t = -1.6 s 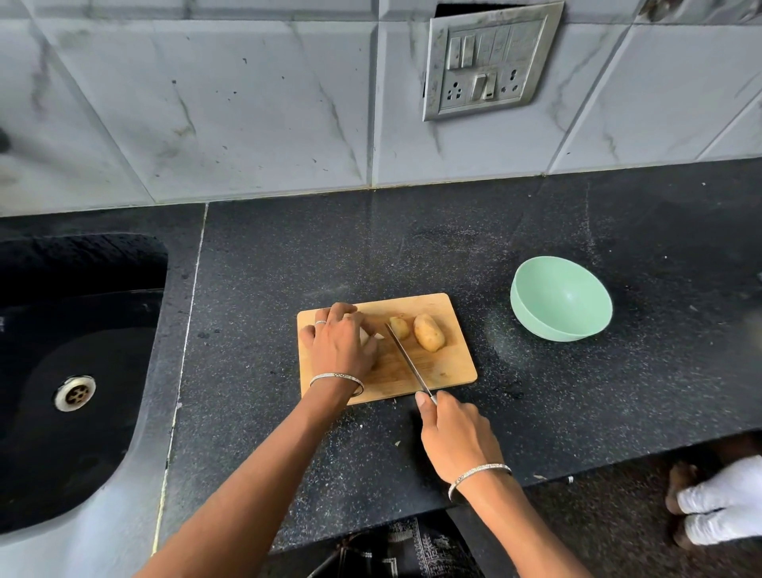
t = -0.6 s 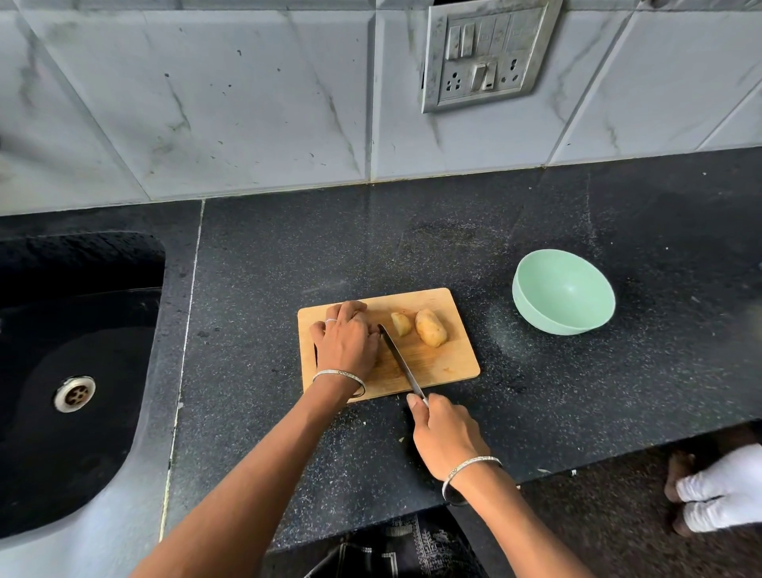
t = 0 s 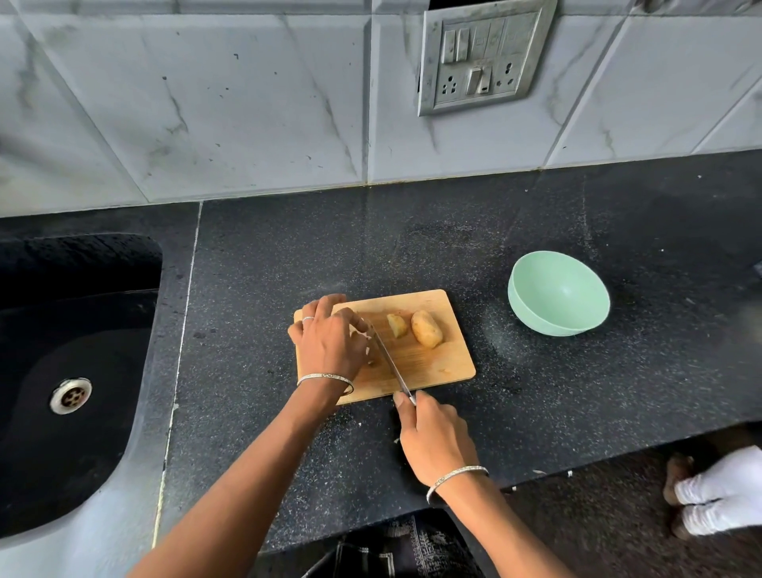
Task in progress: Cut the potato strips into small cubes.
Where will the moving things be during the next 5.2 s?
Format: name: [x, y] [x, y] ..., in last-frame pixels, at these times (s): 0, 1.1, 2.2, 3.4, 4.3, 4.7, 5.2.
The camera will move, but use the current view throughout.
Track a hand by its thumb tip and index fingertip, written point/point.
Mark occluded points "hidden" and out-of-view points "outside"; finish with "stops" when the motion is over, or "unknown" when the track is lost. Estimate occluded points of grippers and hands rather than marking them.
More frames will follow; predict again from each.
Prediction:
steel kitchen knife: [394, 366] [423, 354] [397, 346] [396, 351] [409, 349] [395, 354] [416, 349]
bunch of cut potato strips and cubes: [396, 324] [393, 323] [388, 326] [389, 326] [388, 327] [372, 334] [392, 317]
left hand: [361, 333]/[364, 329] [400, 328]/[390, 315] [385, 332]/[378, 321] [375, 327]/[377, 319] [375, 325]/[374, 320] [362, 311]/[369, 304] [391, 318]/[388, 303]
right hand: [400, 389]/[409, 412] [429, 379]/[431, 408] [402, 364]/[409, 389] [401, 372]/[408, 396] [416, 370]/[423, 393] [402, 380]/[409, 401] [421, 371]/[427, 401]

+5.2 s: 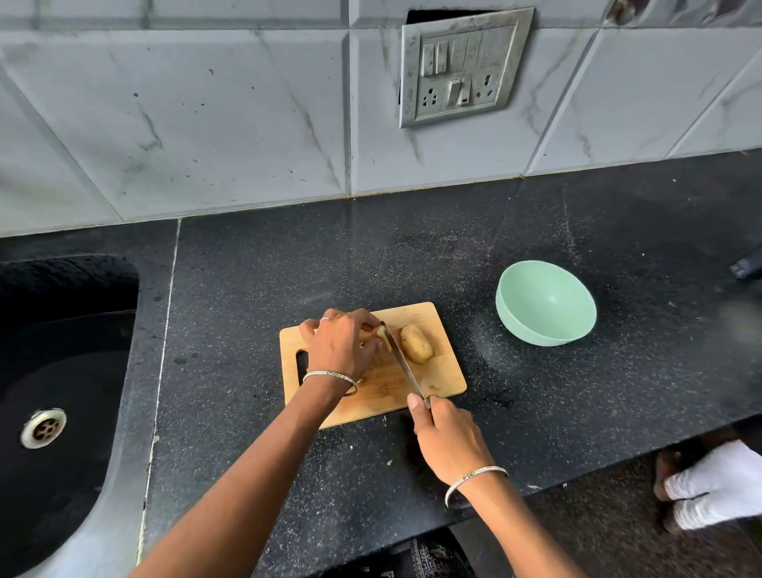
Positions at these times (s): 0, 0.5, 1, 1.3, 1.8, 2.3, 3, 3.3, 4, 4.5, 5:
bunch of cut potato strips and cubes: [381, 334] [356, 356] [393, 342] [387, 341] [387, 341] [385, 342] [379, 342] [384, 339] [378, 342] stops
left hand: [380, 335]/[376, 319] [340, 335]/[344, 330] [396, 338]/[389, 327] [393, 340]/[382, 328] [393, 341]/[383, 327] [385, 344]/[375, 335] [386, 341]/[373, 323] [390, 340]/[375, 322] [377, 344]/[371, 329] stops
right hand: [412, 391]/[419, 420] [412, 383]/[418, 421] [421, 378]/[423, 408] [414, 383]/[418, 411] [419, 388]/[424, 420] [418, 390]/[425, 421] [411, 389]/[417, 423] [418, 386]/[424, 413] [406, 394]/[414, 419] [402, 384]/[408, 416] [396, 387]/[403, 415]

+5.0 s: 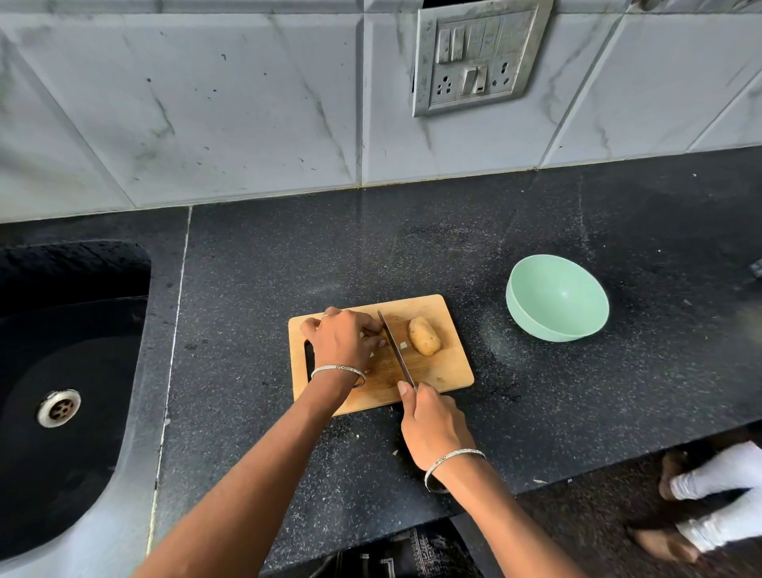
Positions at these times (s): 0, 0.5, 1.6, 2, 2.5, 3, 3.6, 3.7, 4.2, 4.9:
steel kitchen knife: [399, 355] [395, 350] [398, 363] [399, 357] [397, 356] [397, 362] [419, 353] stops
bunch of cut potato strips and cubes: [380, 331] [382, 332] [382, 330] [385, 329] [385, 329] [387, 331] [395, 330] [395, 331] [395, 330] [385, 341]
left hand: [383, 333]/[379, 324] [382, 334]/[379, 328] [374, 333]/[377, 329] [376, 334]/[373, 331] [373, 333]/[373, 332] [370, 334]/[372, 333] [400, 327]/[396, 317] [398, 328]/[396, 318] [399, 325]/[396, 322] [382, 340]/[377, 338]
right hand: [403, 378]/[410, 406] [398, 369]/[406, 392] [408, 385]/[417, 403] [405, 380]/[415, 400] [407, 379]/[415, 408] [404, 388]/[414, 409] [425, 375]/[431, 400] [426, 374]/[431, 399] [421, 372]/[430, 389] [426, 367]/[434, 387]

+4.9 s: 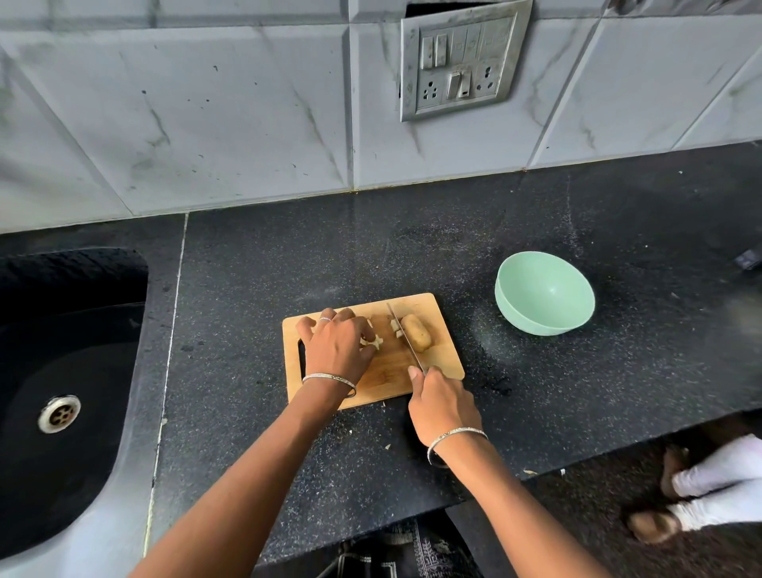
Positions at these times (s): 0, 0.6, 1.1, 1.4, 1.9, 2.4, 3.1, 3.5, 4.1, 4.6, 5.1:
steel kitchen knife: [408, 343] [410, 350] [409, 356] [405, 354] [410, 348] [386, 358] [373, 365] [382, 361] [413, 341] [366, 369] [401, 349]
bunch of cut potato strips and cubes: [376, 338] [380, 337] [389, 335] [390, 335] [373, 331] [358, 339] [343, 349] [343, 353] [344, 350] [332, 351] [335, 353]
left hand: [373, 338]/[368, 336] [374, 326]/[373, 327] [381, 323]/[382, 325] [381, 326]/[381, 328] [351, 324]/[365, 318] [320, 328]/[336, 310] [350, 357]/[359, 328] [351, 336]/[354, 325] [359, 341]/[353, 336] [320, 315]/[323, 308] [355, 348]/[348, 333]
right hand: [415, 363]/[425, 382] [419, 372]/[425, 401] [414, 378]/[419, 403] [411, 375]/[419, 392] [415, 368]/[423, 390] [390, 377]/[397, 398] [371, 380]/[383, 403] [392, 377]/[405, 405] [417, 366]/[428, 392] [377, 387]/[395, 413] [407, 370]/[419, 396]

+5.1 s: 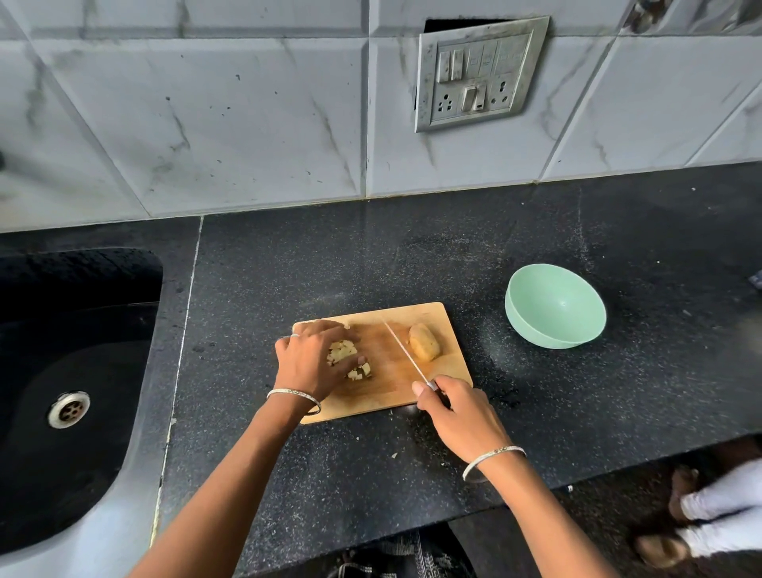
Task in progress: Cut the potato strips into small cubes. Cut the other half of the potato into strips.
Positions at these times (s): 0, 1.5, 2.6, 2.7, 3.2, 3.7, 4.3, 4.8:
steel kitchen knife: [411, 358] [442, 339] [416, 355] [420, 344] [420, 355] [408, 338] [408, 349] [421, 373]
bunch of cut potato strips and cubes: [345, 359] [337, 371] [323, 351] stops
unpeeled potato half: [423, 342] [423, 342] [396, 350] stops
left hand: [364, 354]/[357, 340] [349, 325]/[347, 321] [398, 353]/[393, 325] [403, 357]/[396, 328] [405, 366]/[402, 336] [403, 365]/[401, 338] [399, 363]/[398, 337] [394, 365]/[421, 331]
right hand: [417, 379]/[428, 405] [450, 365]/[450, 392] [428, 375]/[426, 404] [435, 372]/[428, 401] [438, 375]/[434, 406] [417, 361]/[422, 387] [418, 370]/[424, 391] [431, 398]/[435, 418]

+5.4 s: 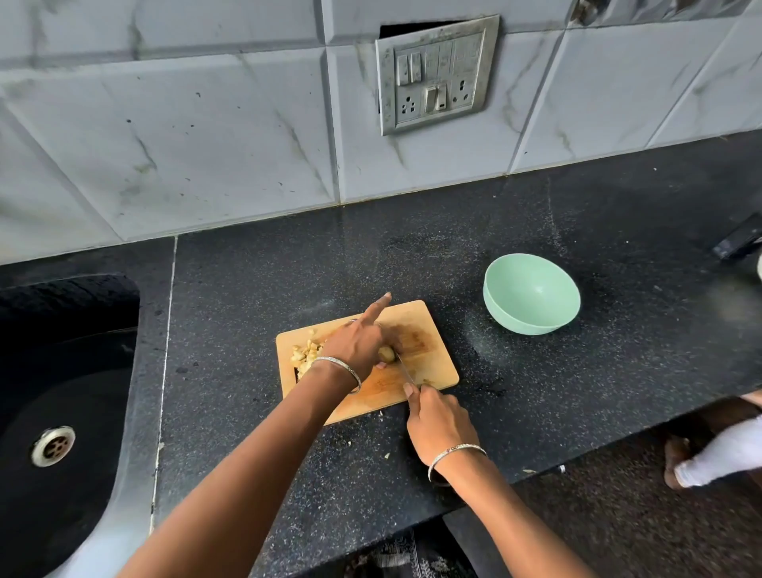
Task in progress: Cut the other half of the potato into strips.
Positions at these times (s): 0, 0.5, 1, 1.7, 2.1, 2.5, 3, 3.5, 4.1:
steel kitchen knife: [404, 368] [449, 392] [426, 360] [392, 352] [399, 371] [408, 385] [396, 359] [381, 343] [412, 378]
left hand: [372, 356]/[397, 345] [393, 364]/[402, 341] [404, 359]/[387, 318] [382, 364]/[377, 339] [382, 365]/[376, 341] [384, 366]/[376, 341] [385, 364]/[373, 339] stops
right hand: [408, 382]/[416, 402] [476, 422]/[481, 456] [444, 386]/[444, 416] [403, 373]/[409, 395] [404, 388]/[414, 403] [418, 406]/[427, 427] [407, 379]/[418, 398] [387, 362]/[398, 376] [428, 404]/[437, 429]

